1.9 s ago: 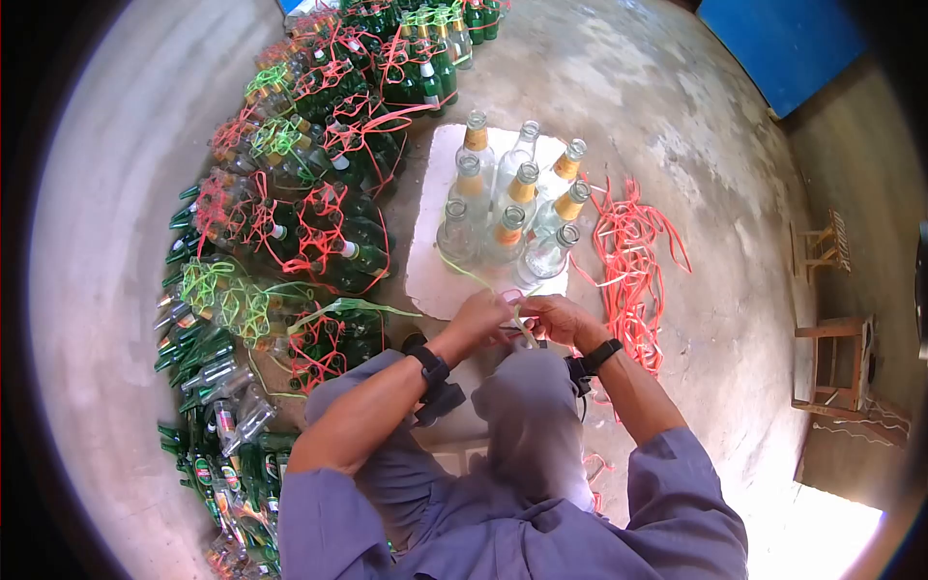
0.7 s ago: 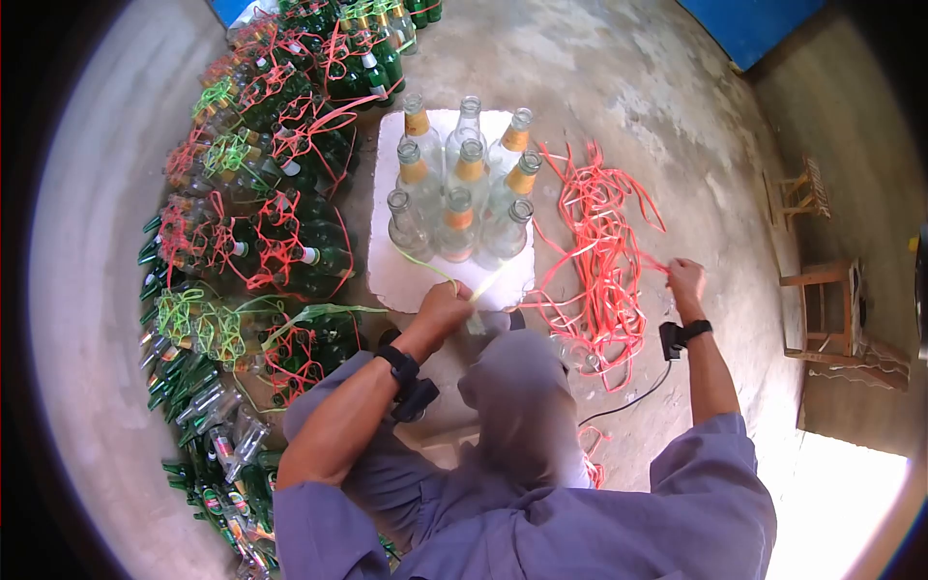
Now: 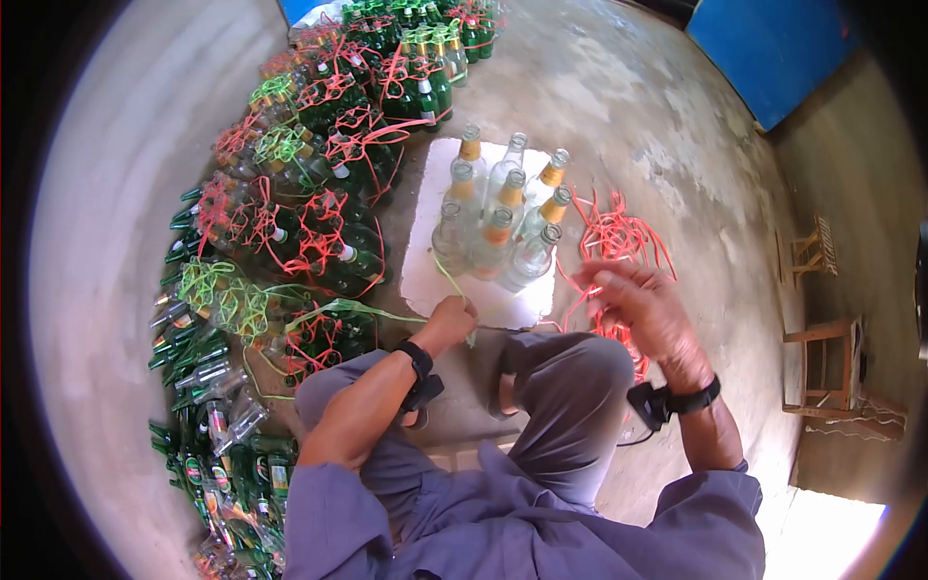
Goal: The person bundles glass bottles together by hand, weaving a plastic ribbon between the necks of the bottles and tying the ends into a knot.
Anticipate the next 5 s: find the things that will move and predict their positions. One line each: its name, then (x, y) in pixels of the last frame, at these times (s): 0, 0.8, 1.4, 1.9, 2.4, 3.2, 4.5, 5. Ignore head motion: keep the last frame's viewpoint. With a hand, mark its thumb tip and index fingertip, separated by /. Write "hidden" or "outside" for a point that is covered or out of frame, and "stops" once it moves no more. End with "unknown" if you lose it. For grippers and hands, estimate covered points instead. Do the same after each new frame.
green plastic ribbon: (464, 302) (460, 317) (438, 320) (432, 314) (450, 300) (444, 294) (442, 288) (446, 286)
red plastic ribbon strand: (580, 299) (557, 290) (557, 290) hidden hidden hidden hidden hidden
left hand: (471, 323)/(474, 320) (451, 321)/(453, 318) (421, 272)/(423, 280) (429, 283)/(428, 287) (447, 292)/(446, 296) (442, 285)/(438, 291) (432, 283)/(428, 287) (442, 285)/(443, 273)
right hand: (603, 276)/(585, 268) (488, 287)/(483, 295) (446, 316)/(440, 321) (421, 319)/(414, 329) (413, 314)/(406, 318) (427, 322)/(437, 324) (441, 292)/(440, 287) (441, 295)/(440, 294)

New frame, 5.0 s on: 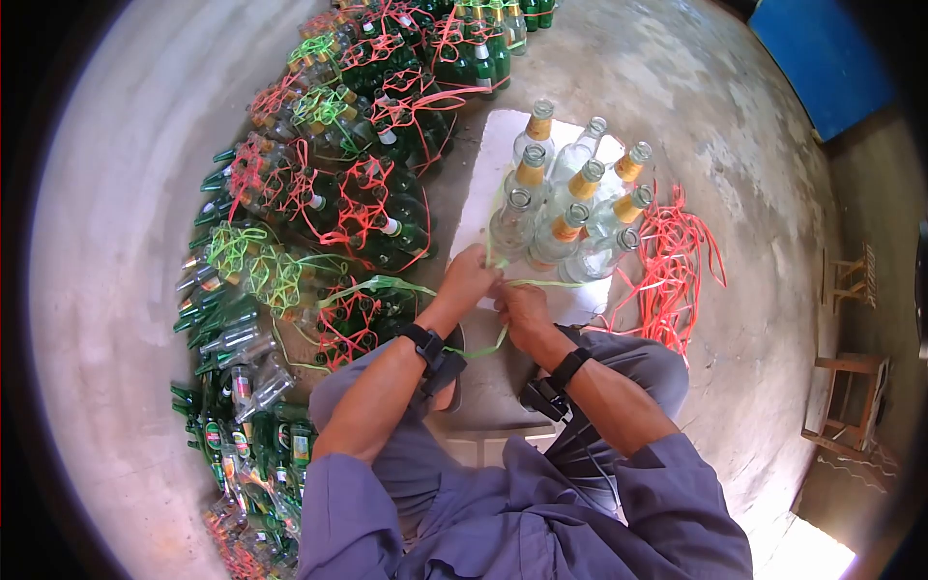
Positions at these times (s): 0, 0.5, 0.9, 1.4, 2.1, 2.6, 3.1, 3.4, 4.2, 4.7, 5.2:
green plastic ribbon: (500, 277) (500, 276) (494, 274) (506, 260) (506, 260) (505, 259) (501, 260) (503, 257) (506, 261) (502, 260) (496, 260)
left hand: (495, 274)/(497, 261) (494, 270)/(484, 259) (473, 253)/(464, 257) (469, 214)/(467, 233) (464, 199)/(474, 211) (466, 203)/(455, 178) (483, 250)/(486, 244) (486, 244)/(482, 244) (482, 242)/(480, 240) (483, 259)/(488, 262) (489, 265)/(490, 273)
right hand: (494, 287)/(492, 285) (492, 289)/(494, 289) (491, 288)/(495, 290) (525, 284)/(526, 293) (515, 285)/(516, 301) (510, 280)/(514, 285) (504, 269)/(499, 276) (496, 272)/(505, 274) (518, 281)/(510, 275) (514, 288)/(506, 285) (478, 287)/(470, 294)

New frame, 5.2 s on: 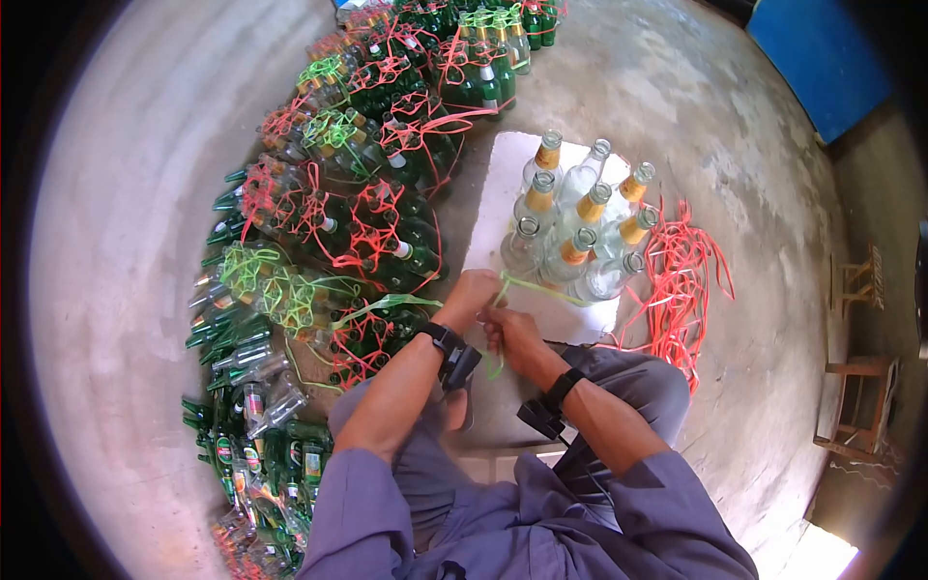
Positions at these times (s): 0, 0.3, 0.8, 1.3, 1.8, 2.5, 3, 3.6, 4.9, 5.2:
left hand: (499, 287)/(500, 295) (503, 283)/(498, 294) (503, 283)/(499, 291) (503, 290)/(502, 289) (500, 289)/(502, 285) (502, 285)/(503, 287) (502, 282)/(501, 286) (500, 278)/(500, 275) (495, 277)/(498, 273) (491, 259)/(495, 256)
right hand: (489, 309)/(481, 316) (498, 321)/(502, 323) (503, 301)/(494, 306) (501, 299)/(500, 307) (502, 298)/(505, 306) (517, 283)/(509, 292) (506, 289)/(504, 287) (511, 287)/(508, 283) (503, 288)/(503, 282) (512, 292)/(516, 285)

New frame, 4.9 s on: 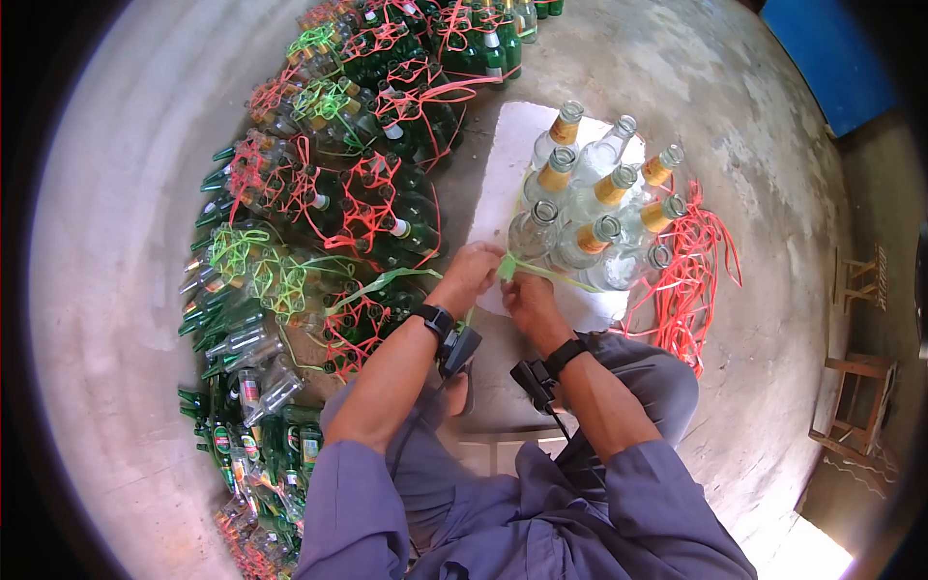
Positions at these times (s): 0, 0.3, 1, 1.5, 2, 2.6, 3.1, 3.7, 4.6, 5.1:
green plastic ribbon: (508, 267) (508, 262) (516, 259) (519, 278) (525, 288) (536, 283) (543, 283) (541, 294) stops
left hand: (501, 261)/(505, 256) (498, 241)/(502, 238) (504, 239)/(504, 229) (508, 254)/(505, 245) (556, 232)/(531, 191) (557, 225)/(542, 201) (560, 231)/(545, 208) (558, 236)/(545, 203) (562, 236)/(550, 211) (559, 237)/(549, 212)
right hand: (509, 271)/(509, 265) (518, 275)/(523, 267) (519, 283)/(520, 278) (540, 305)/(542, 305) (591, 234)/(618, 207) (574, 247)/(578, 253) (569, 261)/(577, 250) (655, 182)/(668, 167) (618, 136)/(630, 126) (621, 134)/(633, 123)

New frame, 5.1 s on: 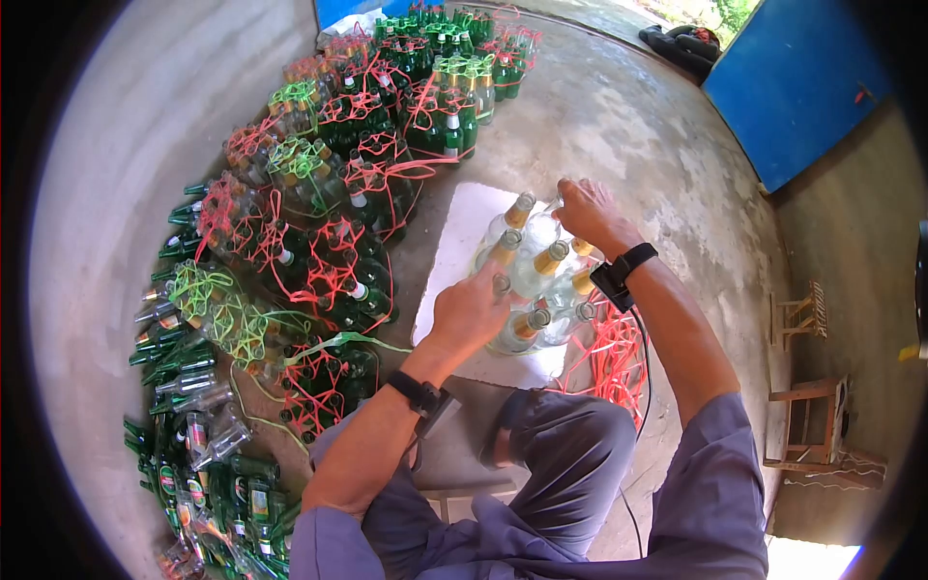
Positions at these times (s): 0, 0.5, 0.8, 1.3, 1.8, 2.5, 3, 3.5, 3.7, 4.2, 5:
clear unlabelled glass bottle: hidden hidden hidden hidden hidden (588, 448) (624, 427) (712, 343) (637, 324) (563, 299) (527, 294)
right hand: (559, 215)/(569, 206) (548, 258)/(571, 254) (551, 251)/(562, 249) (558, 247)/(565, 244) (619, 263)/(625, 232) (578, 451)/(594, 439) (650, 429)/(651, 433) (803, 380)/(798, 370) (728, 324)/(727, 318) (600, 273)/(618, 284) (530, 288)/(563, 270)

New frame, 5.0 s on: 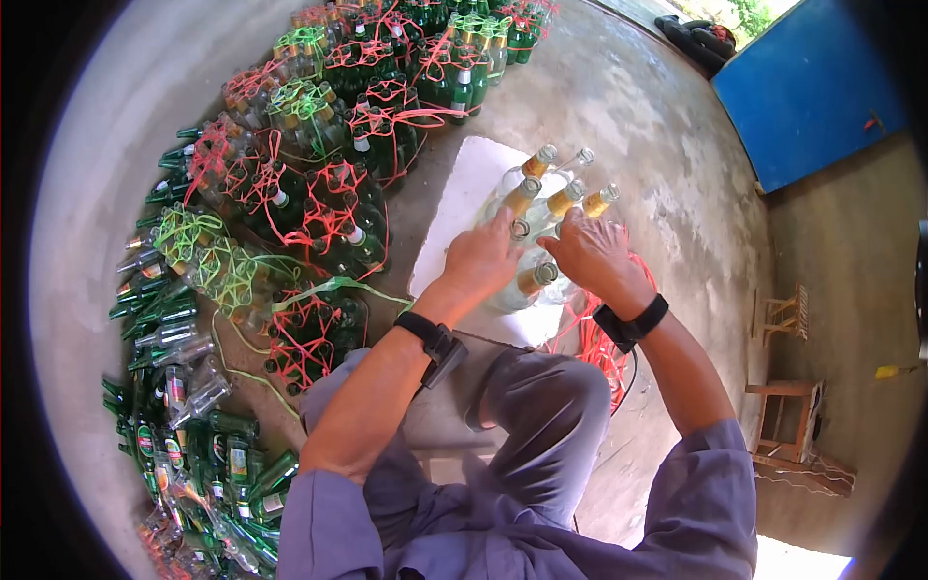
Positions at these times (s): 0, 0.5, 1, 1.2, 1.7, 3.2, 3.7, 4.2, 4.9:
green plastic ribbon: (489, 303) (496, 301) (473, 296) (466, 295) (485, 295) (505, 236) (503, 257) (463, 231) (659, 138)
left hand: (517, 252)/(507, 222) (509, 255)/(503, 225) (458, 274)/(457, 254) (449, 255)/(451, 245) (473, 277)/(490, 250) (494, 263)/(483, 267) (498, 236)/(489, 247) (279, 183)/(255, 197) (619, 92)/(612, 102)
right hand: (544, 239)/(577, 226) (541, 238)/(574, 227) (550, 245)/(571, 221) (574, 231)/(592, 199) (466, 256)/(458, 271) (501, 188)/(499, 206) (501, 280)/(495, 294) (565, 291)/(547, 305) (607, 278)/(577, 293)

